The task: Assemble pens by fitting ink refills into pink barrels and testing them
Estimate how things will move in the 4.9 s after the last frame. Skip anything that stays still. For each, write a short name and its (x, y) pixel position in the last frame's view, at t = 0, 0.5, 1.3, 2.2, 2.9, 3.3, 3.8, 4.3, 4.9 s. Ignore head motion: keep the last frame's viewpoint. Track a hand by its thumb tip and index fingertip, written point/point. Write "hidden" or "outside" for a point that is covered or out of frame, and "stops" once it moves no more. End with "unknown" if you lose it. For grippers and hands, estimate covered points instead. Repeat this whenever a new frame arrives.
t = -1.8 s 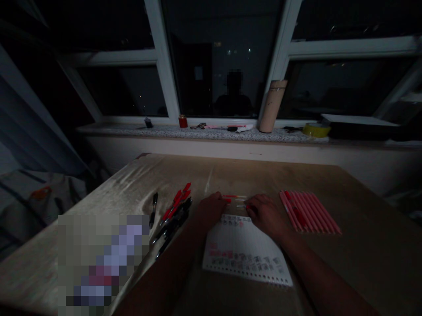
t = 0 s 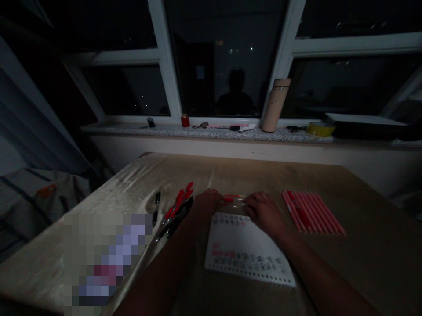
left hand: (221, 203)/(224, 201) (215, 198)/(219, 197) (209, 188)/(207, 186) (211, 190)/(209, 187) (212, 194)/(213, 188) (220, 204)/(219, 203) (224, 203)/(225, 204) (227, 201)/(227, 202) (231, 205)/(234, 203)
right hand: (247, 208)/(244, 205) (253, 203)/(249, 202) (273, 191)/(265, 191) (268, 191)/(262, 194) (258, 197)/(255, 197) (237, 208)/(234, 205) (239, 204)/(237, 203) (240, 203)/(236, 200) (240, 204)/(235, 197)

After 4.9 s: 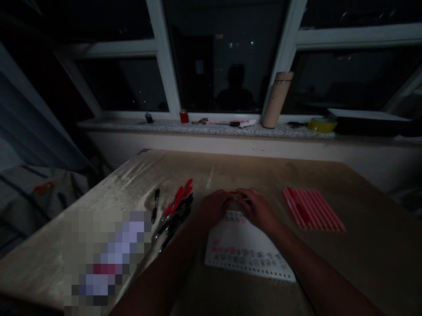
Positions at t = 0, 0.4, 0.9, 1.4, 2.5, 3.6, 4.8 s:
left hand: (231, 201)/(234, 199) (232, 202)/(235, 200) (231, 201)/(234, 200) (229, 201)/(231, 200) (229, 202)/(231, 201) (230, 198)/(231, 193) (230, 197)/(228, 191)
right hand: (240, 201)/(235, 193) (241, 200)/(235, 193) (247, 200)/(244, 199) (252, 203)/(249, 202) (247, 204)/(244, 201) (246, 203)/(241, 196) (247, 196)/(243, 191)

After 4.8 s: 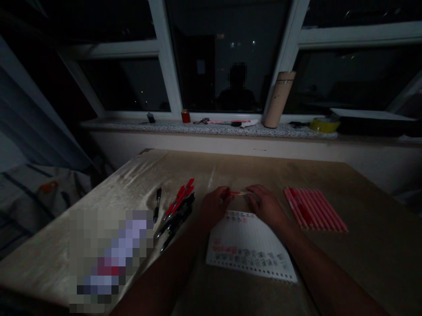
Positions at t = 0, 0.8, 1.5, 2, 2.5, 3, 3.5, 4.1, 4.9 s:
red ink refill: (236, 192) (236, 192) (236, 192) (236, 192) (236, 192) (236, 192) (233, 192) (235, 169) (231, 176)
pen barrel with red clip: (225, 195) (218, 190) (217, 188) (216, 187) (215, 187) (215, 187) (217, 188) (224, 193) (226, 198)
left hand: (231, 196)/(229, 191) (225, 192)/(223, 186) (223, 191)/(221, 186) (221, 190)/(220, 186) (220, 189)/(218, 182) (220, 189)/(218, 184) (222, 191)/(220, 185) (229, 194)/(229, 189) (232, 197)/(233, 192)
right hand: (249, 196)/(244, 191) (249, 199)/(245, 197) (249, 199)/(245, 197) (249, 199)/(245, 197) (249, 200)/(245, 197) (249, 200)/(245, 197) (244, 192)/(242, 194) (240, 176)/(236, 174) (231, 182)/(233, 181)

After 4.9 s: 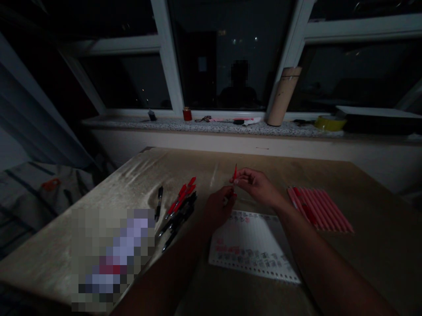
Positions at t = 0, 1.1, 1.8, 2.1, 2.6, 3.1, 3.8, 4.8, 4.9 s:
red ink refill: (235, 175) (238, 182) (241, 181) (242, 182) (240, 183) (238, 185) stops
clear pen barrel section: hidden (250, 168) (248, 168) (248, 168) (243, 175) (239, 182) stops
right hand: (234, 181)/(236, 180) (252, 170)/(252, 165) (250, 168)/(251, 163) (249, 169)/(250, 164) (244, 177)/(245, 172) (240, 182)/(240, 178) (239, 180)/(238, 175) stops

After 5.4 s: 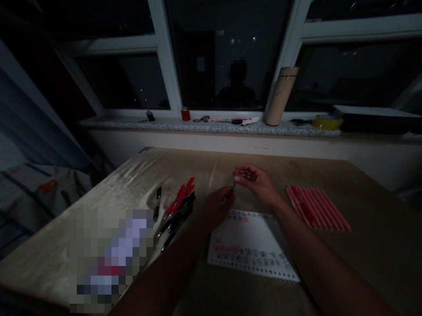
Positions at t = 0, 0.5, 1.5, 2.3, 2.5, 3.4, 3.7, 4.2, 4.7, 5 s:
red ink refill: (235, 183) (235, 180) (229, 177) (212, 172) (214, 173) (233, 179) stops
pen barrel with red clip: (228, 196) (228, 196) (224, 193) (212, 185) (213, 186) (226, 194) stops
clear pen barrel section: (235, 181) (235, 180) (229, 178) (212, 174) (214, 175) (233, 180) stops
silver pen tip cone: hidden hidden hidden (221, 192) (224, 188) (238, 167) (239, 165) (239, 166) (238, 167) hidden
left hand: (235, 196)/(235, 191) (235, 196)/(235, 192) (232, 194)/(230, 189) (217, 186)/(217, 184) (218, 187)/(217, 184) (231, 196)/(231, 193) stops
right hand: (236, 181)/(237, 171) (236, 181)/(235, 170) (235, 177)/(234, 174) (229, 188)/(228, 193) (226, 189)/(226, 193) (239, 167)/(236, 165) (242, 164)/(240, 162) (241, 166)/(239, 164) (238, 168)/(238, 166) (237, 172)/(236, 170)

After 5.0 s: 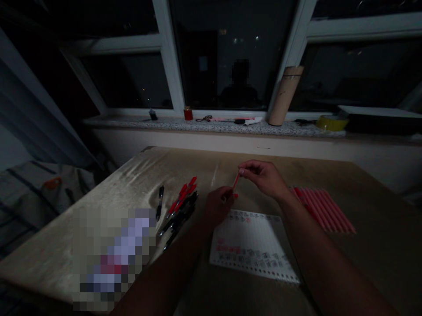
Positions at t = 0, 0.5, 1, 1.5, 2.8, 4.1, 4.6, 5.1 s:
red ink refill: (236, 181) (226, 176) (228, 176) (236, 179) (234, 182) (234, 178) (242, 183) (244, 185)
pen barrel with red clip: (229, 195) (222, 190) (223, 190) (228, 194) (228, 193) (226, 191) (231, 194) (233, 195)
clear pen barrel section: (236, 181) (226, 176) (228, 177) (236, 179) (234, 182) (233, 179) (241, 184) (243, 186)
red rubber pen grip: (235, 196) (235, 196) (235, 187) (248, 161) (236, 176) (235, 177) (243, 182) (245, 184)
silver pen tip cone: hidden hidden hidden hidden hidden (247, 167) (251, 173) (252, 178)
left hand: (235, 197)/(235, 193) (228, 190)/(227, 187) (229, 192)/(228, 187) (233, 197)/(233, 193) (232, 196)/(233, 192) (229, 195)/(230, 190) (234, 198)/(236, 194) (235, 200)/(237, 195)
right hand: (240, 173)/(239, 170) (236, 181)/(235, 180) (236, 189)/(232, 191) (250, 163)/(248, 160) (238, 180)/(238, 176) (247, 169)/(245, 166) (254, 174)/(250, 174) (253, 177)/(248, 178)

